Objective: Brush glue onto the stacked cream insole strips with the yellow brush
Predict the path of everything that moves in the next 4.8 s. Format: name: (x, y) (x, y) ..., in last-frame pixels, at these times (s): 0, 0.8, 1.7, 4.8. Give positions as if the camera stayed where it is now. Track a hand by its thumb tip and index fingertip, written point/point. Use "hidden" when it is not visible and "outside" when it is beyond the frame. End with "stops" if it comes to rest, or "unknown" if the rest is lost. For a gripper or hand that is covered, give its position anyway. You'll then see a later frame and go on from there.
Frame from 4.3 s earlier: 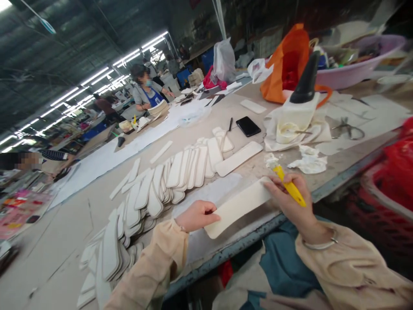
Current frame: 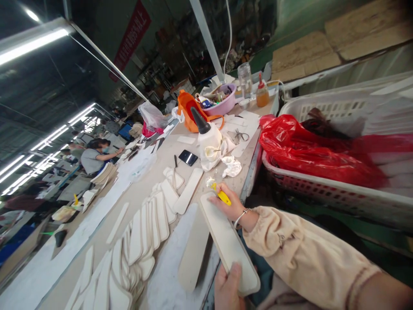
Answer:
yellow glue brush: (221, 194) (221, 193) (221, 195) (213, 143)
left hand: (237, 259)/(239, 257) (237, 276)/(235, 258) (231, 268)/(234, 260) unknown
right hand: (211, 198)/(220, 195) (209, 200)/(219, 194) (208, 202)/(219, 196) (206, 143)/(210, 146)

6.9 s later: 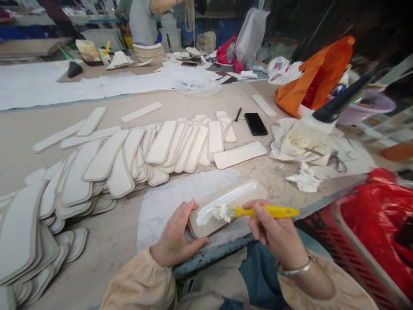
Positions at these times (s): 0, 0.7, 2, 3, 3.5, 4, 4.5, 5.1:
yellow glue brush: (258, 212) (284, 197) (327, 202) (332, 203) (340, 209) (289, 200) (279, 197) (275, 196)
cream insole strip: (240, 155) (240, 155) (240, 155) (247, 153) (265, 158) (241, 210) (232, 204) (230, 207)
left hand: (204, 238)/(195, 203) (202, 235)/(195, 203) (200, 236)/(195, 205) (232, 165)/(231, 160) (233, 163)/(224, 170) (210, 209)/(208, 217) (182, 223)/(182, 218) (193, 225)/(186, 217)
right hand: (256, 204)/(244, 209) (275, 190)/(267, 197) (329, 194)/(307, 192) (334, 202)/(317, 195) (334, 205)/(322, 198) (266, 195)/(281, 194) (256, 190)/(272, 191) (254, 193)/(270, 192)

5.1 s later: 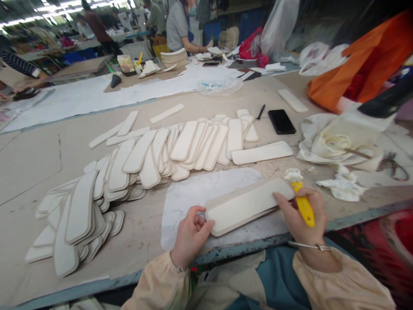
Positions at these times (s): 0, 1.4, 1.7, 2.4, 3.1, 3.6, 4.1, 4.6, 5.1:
yellow glue brush: (302, 201) (291, 204) (305, 199) (328, 212) (332, 213) (333, 216) (334, 211) (347, 210) (348, 209)
cream insole strip: (249, 207) (252, 211) (255, 213) (331, 224) (301, 201) (281, 199) (273, 192) (267, 204) (270, 232)
beige backing strip: (244, 201) (244, 201) (243, 208) (271, 202) (268, 190) (266, 194) (265, 191) (257, 202) (262, 231)
right hand: (276, 195)/(295, 195) (279, 201)/(284, 197) (289, 201)/(298, 198) (298, 226)/(320, 214) (310, 217)/(324, 214) (311, 212)/(321, 210) (309, 205)/(321, 206) (324, 203)/(337, 207) (324, 202)/(338, 205)

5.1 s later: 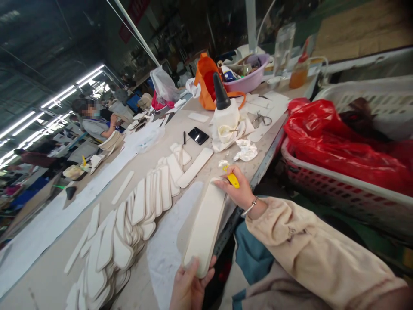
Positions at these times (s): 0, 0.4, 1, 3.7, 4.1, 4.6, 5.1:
yellow glue brush: (230, 176) (230, 178) (227, 180) (219, 193) (222, 191) (209, 207) (188, 224)
cream insole strip: (206, 226) (209, 224) (213, 220) outside hidden hidden hidden
beige backing strip: (207, 228) (210, 226) (212, 222) outside hidden hidden hidden
left hand: (202, 259)/(194, 245) (206, 257)/(200, 246) (201, 261)/(202, 245) outside (181, 281)/(162, 262) (193, 254)/(172, 236) (193, 253)/(168, 235)
right hand: (216, 183)/(228, 176) (215, 185)/(227, 178) (213, 188)/(226, 179) (209, 200)/(219, 188) (219, 192)/(215, 188) (209, 206)/(204, 206) (181, 223)/(186, 232)

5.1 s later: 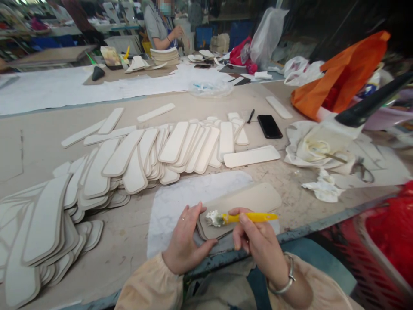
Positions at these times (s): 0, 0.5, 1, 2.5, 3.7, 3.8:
yellow glue brush: (244, 218) (284, 199) (260, 222) (241, 235) (306, 209) (282, 218)
left hand: (212, 238)/(202, 204) (210, 234)/(202, 204) (212, 237)/(202, 205) (208, 233)/(197, 204) stops
right hand: (241, 212)/(228, 220) (277, 195)/(274, 214) (254, 220)/(245, 228) (231, 233)/(225, 231) (298, 207)/(294, 200) (278, 217)/(273, 209)

